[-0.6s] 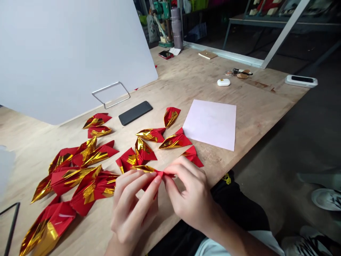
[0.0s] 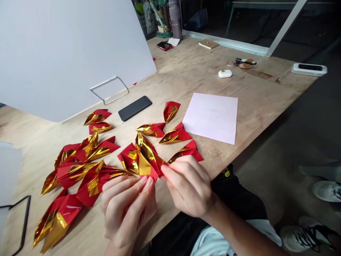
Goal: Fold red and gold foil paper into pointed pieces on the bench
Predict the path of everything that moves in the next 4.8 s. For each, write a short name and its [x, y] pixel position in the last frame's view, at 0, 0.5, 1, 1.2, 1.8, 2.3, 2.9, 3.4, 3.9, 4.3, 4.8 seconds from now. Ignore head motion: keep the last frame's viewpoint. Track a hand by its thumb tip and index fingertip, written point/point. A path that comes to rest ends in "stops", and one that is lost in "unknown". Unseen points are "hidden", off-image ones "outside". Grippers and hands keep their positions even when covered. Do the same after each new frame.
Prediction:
red and gold folded foil piece: [149, 161] [151, 159] [153, 166] [154, 165] [148, 166] [154, 173] [162, 161] [159, 165] [159, 168] [164, 179] [178, 171]
right hand: [171, 179]/[161, 171] [171, 179]/[161, 172] [168, 179]/[160, 178] [167, 180]/[160, 177] [170, 173]/[165, 181] [184, 174]/[175, 171] [180, 170]/[172, 167] [182, 176]/[171, 170] [175, 177]/[168, 174] [184, 186]/[174, 181] [189, 176]/[181, 173]

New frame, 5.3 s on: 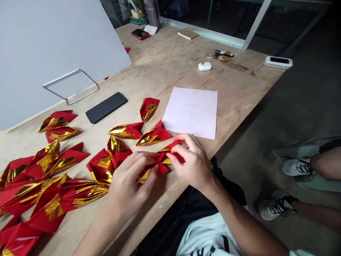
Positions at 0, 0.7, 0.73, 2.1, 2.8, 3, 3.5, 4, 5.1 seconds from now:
red and gold folded foil piece: [155, 166] [157, 160] [157, 160] [168, 153] [171, 148] [172, 146] [166, 148] [166, 148] [169, 164]
second red and gold folded foil piece: [172, 151] [173, 154] [173, 154] [174, 146] [174, 143] [175, 141] [171, 143] [171, 144] hidden
left hand: [156, 169]/[159, 168] [159, 159]/[162, 157] [160, 160]/[162, 158] [163, 157]/[168, 153] [168, 150]/[171, 147] [170, 152]/[172, 146] [166, 153]/[161, 139] [161, 148]/[153, 138] [174, 160]/[174, 144]
right hand: [171, 152]/[171, 156] [175, 156]/[168, 154] [175, 156]/[168, 154] [182, 154]/[173, 142] [182, 152]/[173, 138] [183, 150]/[175, 139] [182, 150]/[174, 140] [181, 151]/[174, 141] [180, 155]/[173, 152]

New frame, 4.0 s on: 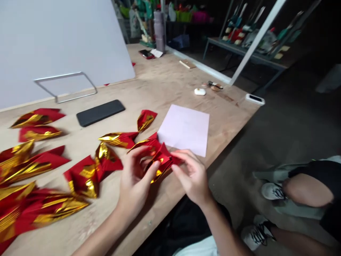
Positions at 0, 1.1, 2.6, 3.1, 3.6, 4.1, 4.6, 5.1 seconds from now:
red and gold folded foil piece: [160, 162] [161, 179] hidden [147, 174] [152, 179] [157, 176] [160, 175] [158, 170]
left hand: [155, 162]/[148, 151] [166, 175]/[168, 159] unknown
right hand: [173, 166]/[168, 156] [172, 170]/[167, 167] unknown

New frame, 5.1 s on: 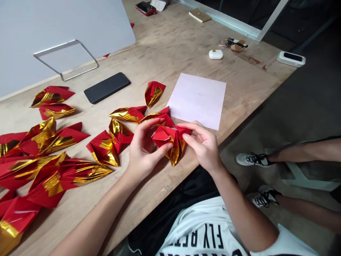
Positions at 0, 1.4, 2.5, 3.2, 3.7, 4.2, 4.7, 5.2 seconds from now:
red and gold folded foil piece: [172, 142] [174, 130] [167, 132] [167, 158] [167, 159] [170, 159] [170, 165] [169, 163]
left hand: [174, 146]/[161, 121] [173, 142]/[157, 119] [163, 141]/[160, 116] [166, 151]/[171, 137] [162, 150]/[172, 148] [159, 149]/[162, 149] [159, 152]/[159, 158] [166, 146]/[168, 151]
right hand: [183, 135]/[178, 126] [191, 131]/[185, 130] [183, 135]/[178, 139] [174, 148]/[172, 154] [173, 148]/[169, 152] [172, 147]/[168, 151] [174, 150]/[167, 148] [175, 149]/[168, 152]

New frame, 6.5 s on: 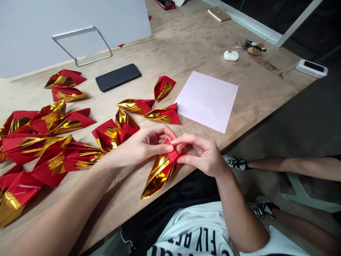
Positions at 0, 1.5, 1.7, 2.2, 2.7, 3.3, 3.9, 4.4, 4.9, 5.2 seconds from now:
red and gold folded foil piece: [161, 169] [171, 132] [171, 132] [172, 132] [172, 134] [174, 134] [172, 133] [179, 132] [180, 132] [176, 135]
left hand: [176, 148]/[175, 146] [163, 134]/[161, 137] [164, 133]/[159, 137] [169, 137]/[161, 132] [170, 142]/[166, 137] [167, 134]/[168, 129] [164, 189]/[177, 178] unknown
right hand: [176, 159]/[172, 145] [189, 139]/[185, 127] [187, 141]/[184, 128] [187, 140]/[183, 127] [186, 143]/[181, 131] [186, 142]/[182, 131] [187, 137]/[187, 126] [185, 136]/[189, 124] [189, 139]/[192, 127] [188, 143]/[189, 130]

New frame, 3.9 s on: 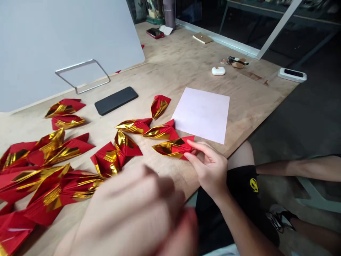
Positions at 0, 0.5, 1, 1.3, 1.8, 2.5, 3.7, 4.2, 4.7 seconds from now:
red and gold folded foil piece: [175, 148] [182, 147] [182, 147] [179, 151] [176, 152] [174, 152] [185, 167] [184, 167] [174, 149]
right hand: [190, 151]/[188, 141] [187, 150]/[190, 138] [192, 153]/[194, 141] [192, 157]/[191, 145] [188, 158]/[184, 146] [186, 159]/[180, 149] unknown

